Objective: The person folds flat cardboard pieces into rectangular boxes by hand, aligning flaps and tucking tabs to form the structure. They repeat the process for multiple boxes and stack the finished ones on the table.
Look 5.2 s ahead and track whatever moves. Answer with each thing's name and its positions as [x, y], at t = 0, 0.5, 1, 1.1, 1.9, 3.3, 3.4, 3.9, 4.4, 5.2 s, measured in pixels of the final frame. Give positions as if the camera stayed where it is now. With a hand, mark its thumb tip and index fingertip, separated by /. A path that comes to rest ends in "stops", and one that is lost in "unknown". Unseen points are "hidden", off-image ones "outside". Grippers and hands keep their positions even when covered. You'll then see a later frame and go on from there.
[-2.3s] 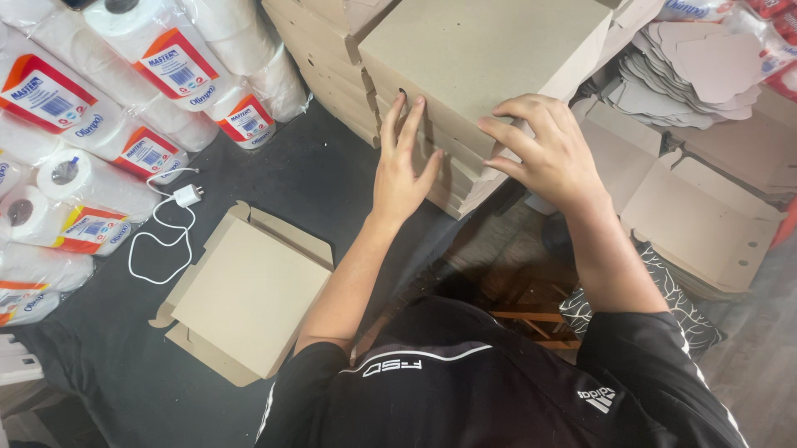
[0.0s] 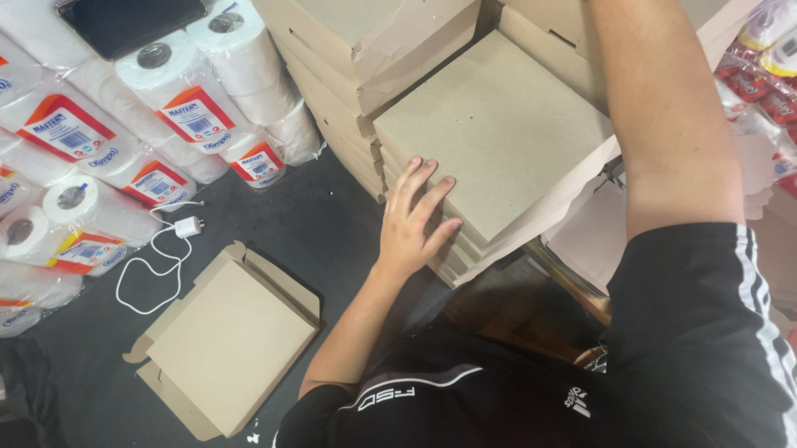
brown cardboard box with fold-in flaps: [229, 345] [229, 345] [229, 345] [229, 345] [229, 345] [229, 345] [229, 345] [229, 345] [234, 337] [176, 377]
closed brown cardboard box: hidden hidden hidden [584, 89] [503, 138] [445, 157] stops
left hand: [462, 219]/[453, 177] [464, 218]/[456, 177] [448, 213]/[434, 175] [427, 211]/[404, 174] [408, 202]/[399, 165] [323, 303]/[311, 274] [306, 313]/[294, 285] [220, 366]/[202, 350] [171, 384]/[149, 392] [147, 399]/[108, 370]

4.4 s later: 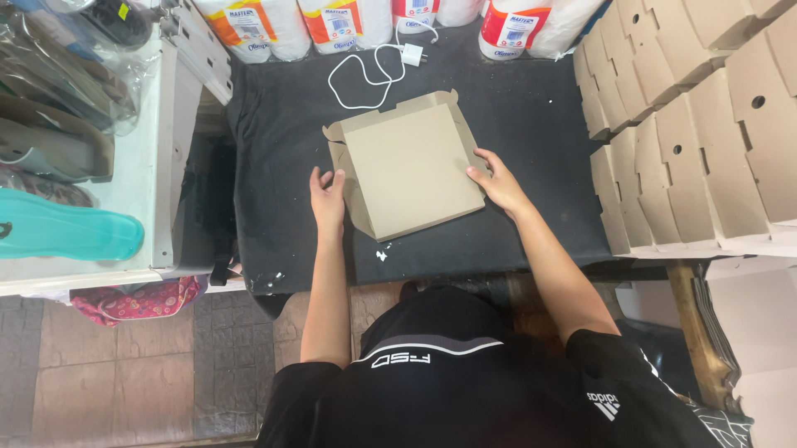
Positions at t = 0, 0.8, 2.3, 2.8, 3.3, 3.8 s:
brown cardboard box with fold-in flaps: [406, 168] [412, 156] [456, 178] [445, 176] [432, 186] [419, 178]
left hand: [342, 172]/[317, 169] [385, 158]/[367, 116] [474, 174]/[482, 141] [428, 146]/[413, 109] [395, 146]/[378, 110] [361, 139]/[349, 107]
right hand: [467, 169]/[478, 148] [509, 150]/[517, 133] [495, 146]/[509, 100] [534, 144]/[537, 110] [532, 115]/[532, 87] [500, 117]/[512, 83]

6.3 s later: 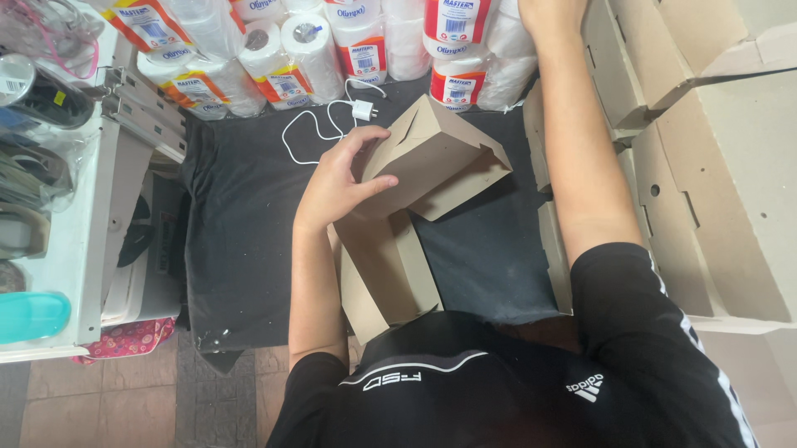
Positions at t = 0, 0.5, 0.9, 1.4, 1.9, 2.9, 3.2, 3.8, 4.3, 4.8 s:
brown cardboard box with fold-in flaps: [405, 205] [404, 210] [402, 216] [400, 225] [404, 217] [415, 207] [422, 203] [427, 194] [418, 204] [419, 205]
left hand: [399, 180]/[387, 130] [400, 182]/[395, 140] [400, 190]/[395, 147] [399, 205]/[394, 155] [298, 258]/[300, 226] [422, 257]/[390, 213] [424, 259]/[402, 217] [406, 289]/[377, 253] [413, 271]/[410, 259] [407, 272]/[408, 260]

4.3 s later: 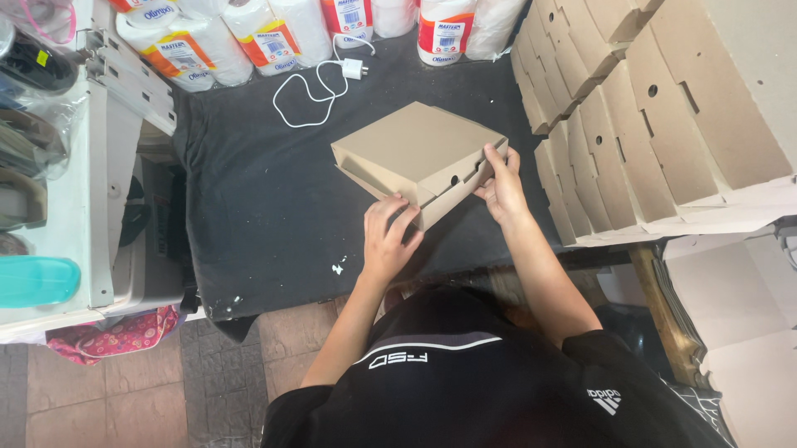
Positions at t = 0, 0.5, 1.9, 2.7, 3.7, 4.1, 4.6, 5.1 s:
brown cardboard box with fold-in flaps: [420, 156] [420, 157] [419, 156] [410, 160] [421, 117] [556, 117] outside outside
left hand: [421, 221]/[418, 205] [414, 224]/[416, 209] [410, 223]/[425, 201] [389, 221]/[393, 187] [336, 188]/[310, 145] [420, 183]/[404, 119] [644, 206]/[655, 120] [740, 177]/[768, 95]
right hand: [490, 145]/[497, 143] [483, 149]/[498, 142] [437, 186]/[427, 162] [507, 178]/[489, 135] [547, 172]/[574, 140] [633, 250]/[701, 208] outside outside

